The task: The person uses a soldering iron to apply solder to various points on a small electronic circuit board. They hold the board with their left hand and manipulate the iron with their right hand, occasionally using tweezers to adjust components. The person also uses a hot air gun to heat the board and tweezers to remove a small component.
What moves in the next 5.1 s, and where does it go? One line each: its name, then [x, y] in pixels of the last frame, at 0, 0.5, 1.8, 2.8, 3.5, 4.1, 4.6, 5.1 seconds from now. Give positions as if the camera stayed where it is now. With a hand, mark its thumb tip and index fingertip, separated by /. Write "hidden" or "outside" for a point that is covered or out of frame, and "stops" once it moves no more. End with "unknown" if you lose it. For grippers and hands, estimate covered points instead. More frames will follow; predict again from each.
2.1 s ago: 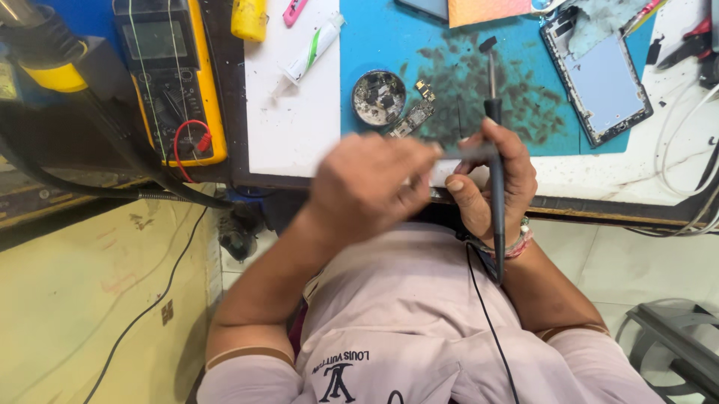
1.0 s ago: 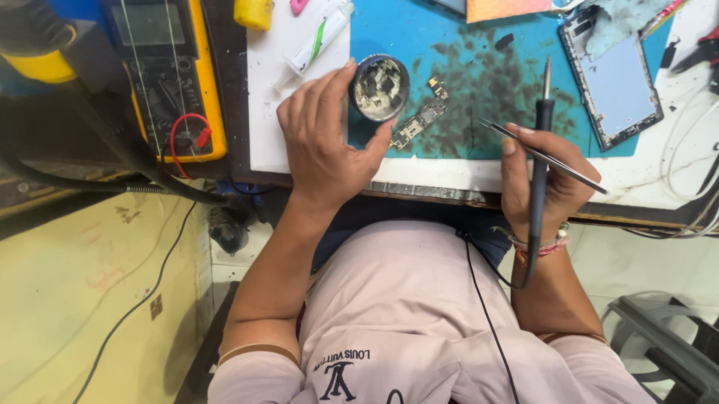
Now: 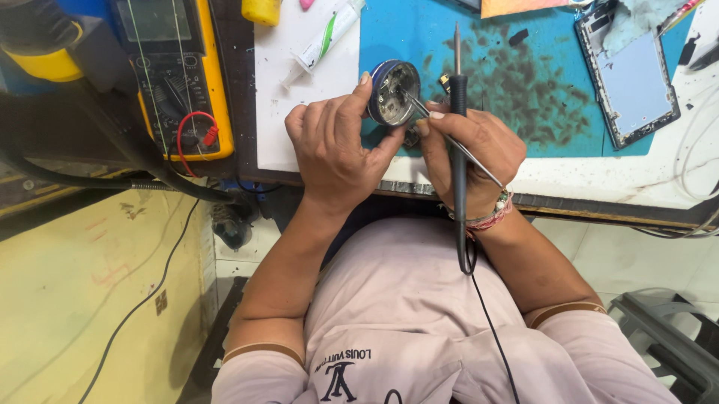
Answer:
black soldering iron: [458, 137] [514, 109] [485, 134] [454, 176] [466, 184] [471, 198] [573, 139] [509, 186]
metal tweezers: [455, 141] [518, 97] [489, 120] [440, 185] [447, 190] [453, 199] [570, 115] [546, 94]
round metal tin of solder scraps: [394, 93] [393, 90] [407, 93] [399, 83] [393, 72] stops
small circuit board: [433, 108] [433, 108] [433, 108] [433, 108] [433, 108] [441, 118] [438, 121] [443, 117]
left hand: [405, 124]/[364, 79] [407, 121]/[361, 74] [414, 128]/[374, 71] [410, 120]/[364, 62] [392, 146]/[385, 123] [408, 144]/[418, 129] [411, 141]/[416, 132] [418, 136]/[421, 137]
right hand: [425, 119]/[436, 115] [486, 93]/[497, 81] [448, 117]/[462, 102] [414, 171]/[423, 178] [427, 173]/[433, 187] [434, 188]/[444, 199] [529, 123]/[600, 87] [502, 178]/[506, 149]

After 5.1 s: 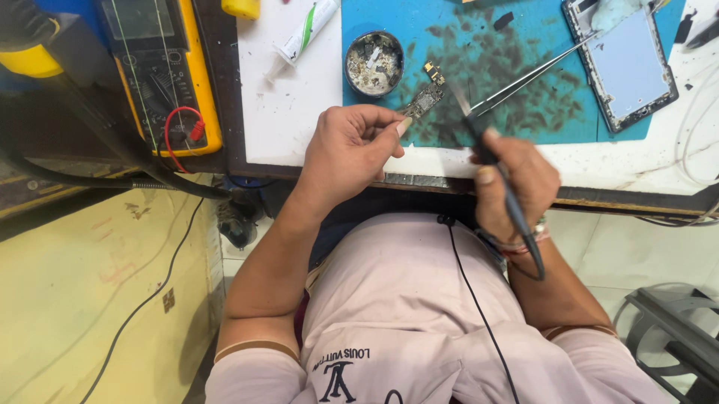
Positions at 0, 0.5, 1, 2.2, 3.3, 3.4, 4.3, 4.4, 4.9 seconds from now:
black soldering iron: [497, 171] [474, 184] [474, 182] [491, 182] [479, 180] stops
small circuit board: [422, 101] [429, 95] [429, 94] [443, 91] [428, 99] stops
left hand: [404, 124]/[408, 126] [405, 117]/[406, 124] [407, 117]/[409, 122] [408, 129]/[423, 103] [409, 132]/[404, 99] stops
right hand: [489, 162]/[492, 133] [458, 170]/[469, 163] [462, 168]/[473, 161] [473, 163]/[484, 156] [464, 163]/[474, 160] stops

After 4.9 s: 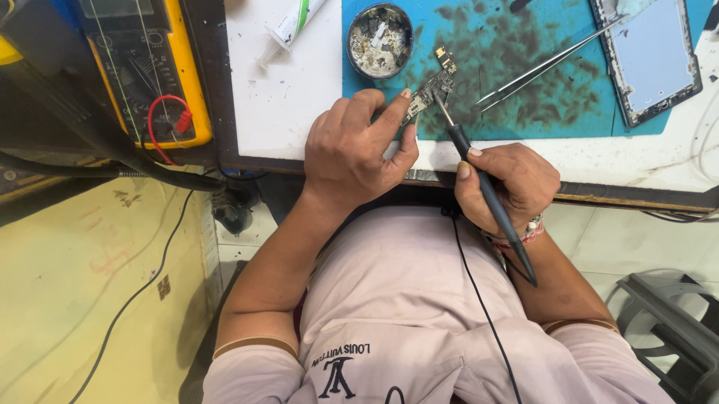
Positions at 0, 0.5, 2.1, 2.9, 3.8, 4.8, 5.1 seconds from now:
metal tweezers: [547, 66] [547, 66] [547, 66] [547, 66] [547, 66] [581, 78] [570, 112]
black and yellow hot air gun: [9, 54] [9, 54] [9, 54] outside [85, 309] [350, 177] [390, 151]
left hand: [410, 126]/[406, 92] [410, 126]/[406, 92] [91, 163]/[130, 132] [13, 289]/[21, 224] outside [305, 171]/[295, 185] [357, 138]/[346, 155]
right hand: [468, 159]/[476, 154] [469, 158]/[476, 156] [466, 177]/[487, 165] unknown

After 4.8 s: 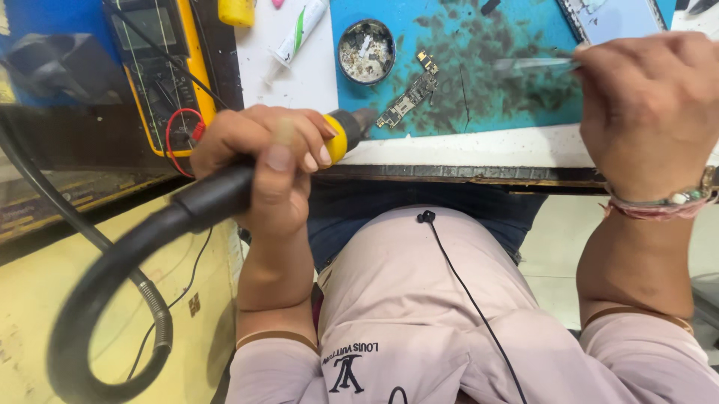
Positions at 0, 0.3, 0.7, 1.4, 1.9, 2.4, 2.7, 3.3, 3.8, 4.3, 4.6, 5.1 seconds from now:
metal tweezers: [550, 64] [540, 92] [548, 127] [484, 126] [485, 119] [486, 120] [481, 120] [472, 129] [469, 130] [466, 131] [464, 131] [453, 144]
black and yellow hot air gun: [324, 141] [361, 124] [359, 123] [356, 121] [355, 123] [351, 122] [352, 123] [350, 125] stops
left hand: [286, 137]/[282, 155] [331, 114]/[326, 133] [328, 117]/[321, 130] [321, 120]/[318, 134] [317, 122]/[316, 137] [315, 124]/[311, 136] [314, 123]/[312, 137] [310, 128]/[307, 140] [311, 127]/[310, 139] [313, 133]/[311, 142] [311, 131]/[310, 143] [311, 137]/[308, 149]
right hand: [597, 82]/[587, 66] [524, 147]/[543, 93] [521, 122]/[528, 112] [463, 123]/[471, 104] [464, 116]/[471, 100] [465, 117]/[473, 100] [459, 117]/[466, 100] [452, 125]/[459, 112] [451, 123]/[456, 112] [448, 127]/[454, 113] [445, 129]/[453, 116] [438, 137]/[441, 130]

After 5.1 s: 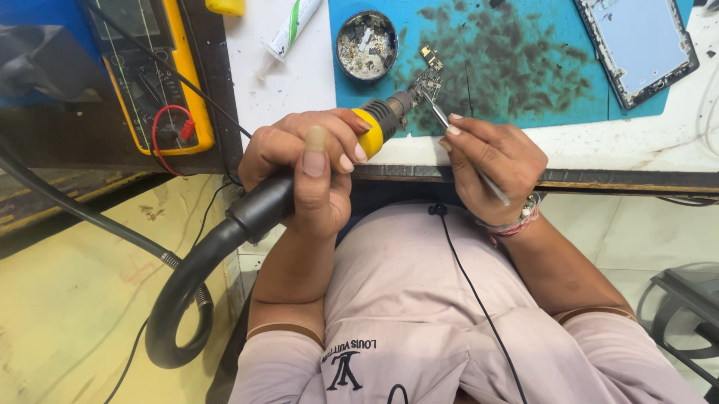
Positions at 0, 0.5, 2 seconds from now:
metal tweezers: [465, 147] [462, 151] [481, 105]
black and yellow hot air gun: [358, 137] hidden [267, 198]
right hand: [448, 137]/[452, 130] [444, 138]/[446, 130] [451, 97]/[459, 80]

